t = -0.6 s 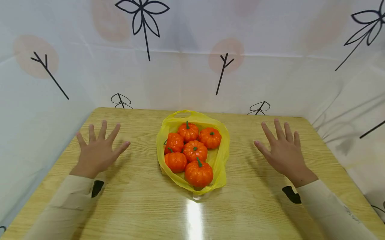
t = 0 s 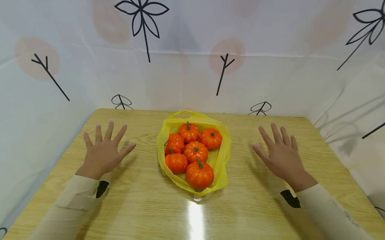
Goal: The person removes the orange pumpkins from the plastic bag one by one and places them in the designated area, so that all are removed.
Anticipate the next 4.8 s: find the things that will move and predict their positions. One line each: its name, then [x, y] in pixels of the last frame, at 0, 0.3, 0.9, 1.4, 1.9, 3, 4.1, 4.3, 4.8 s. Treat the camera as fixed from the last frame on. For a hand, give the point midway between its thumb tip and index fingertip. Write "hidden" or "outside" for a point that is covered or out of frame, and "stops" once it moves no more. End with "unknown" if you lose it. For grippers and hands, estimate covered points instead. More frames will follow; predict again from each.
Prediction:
left hand: [135, 135] [141, 139] [163, 144] [165, 143] [166, 143] [169, 150] [169, 156] stops

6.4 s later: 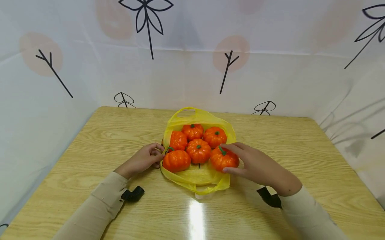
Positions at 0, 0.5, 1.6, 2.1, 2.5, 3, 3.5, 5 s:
small orange pumpkin: [224, 159] [230, 148] [248, 131] [253, 131] [253, 135] [252, 139] stops
right hand: [227, 159] [233, 148] [253, 130] [257, 129] [258, 132] [257, 135] [257, 135] [243, 127]

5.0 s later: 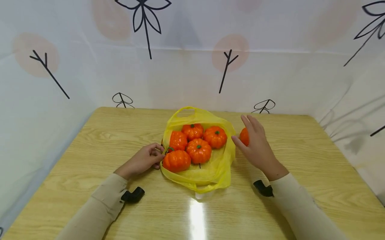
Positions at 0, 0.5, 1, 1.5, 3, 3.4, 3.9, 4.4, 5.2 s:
small orange pumpkin: [199, 151] [199, 151] [199, 151] [199, 151] [201, 154] [202, 154] [202, 155] [202, 152] [210, 141]
right hand: [243, 127] [223, 132] [210, 143] [204, 153] [208, 159] [209, 157] [209, 159] [209, 155] [216, 144]

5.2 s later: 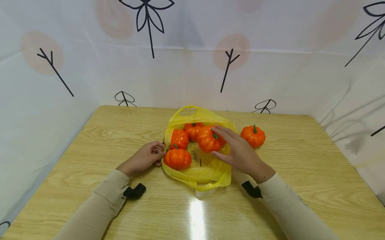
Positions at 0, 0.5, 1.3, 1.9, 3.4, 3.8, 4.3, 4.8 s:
small orange pumpkin: [211, 139] [220, 128] [242, 116] [253, 113] [269, 120] [270, 123] [271, 126] [271, 129]
right hand: [217, 142] [228, 131] [249, 120] [260, 116] [276, 119] [277, 121] [278, 124] [278, 127]

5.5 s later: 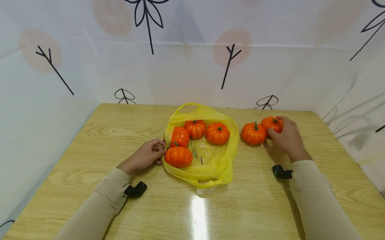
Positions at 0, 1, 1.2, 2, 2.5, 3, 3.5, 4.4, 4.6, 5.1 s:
right hand: [280, 122] [263, 117] [258, 118] [232, 129] [213, 139] [197, 151] [189, 158] [189, 161] stops

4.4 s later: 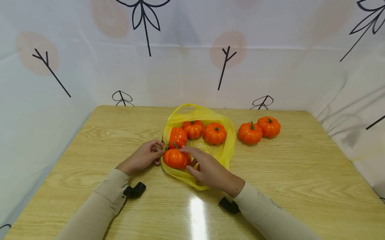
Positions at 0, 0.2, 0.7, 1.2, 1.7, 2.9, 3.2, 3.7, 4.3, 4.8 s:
small orange pumpkin: [177, 159] [177, 160] [177, 160] [177, 161] [176, 161] [176, 162] [177, 163] [179, 162] [190, 161] [200, 161]
right hand: [188, 160] [188, 161] [188, 162] [187, 164] [190, 170] [184, 160] [184, 161] [186, 161] [197, 159] [207, 159]

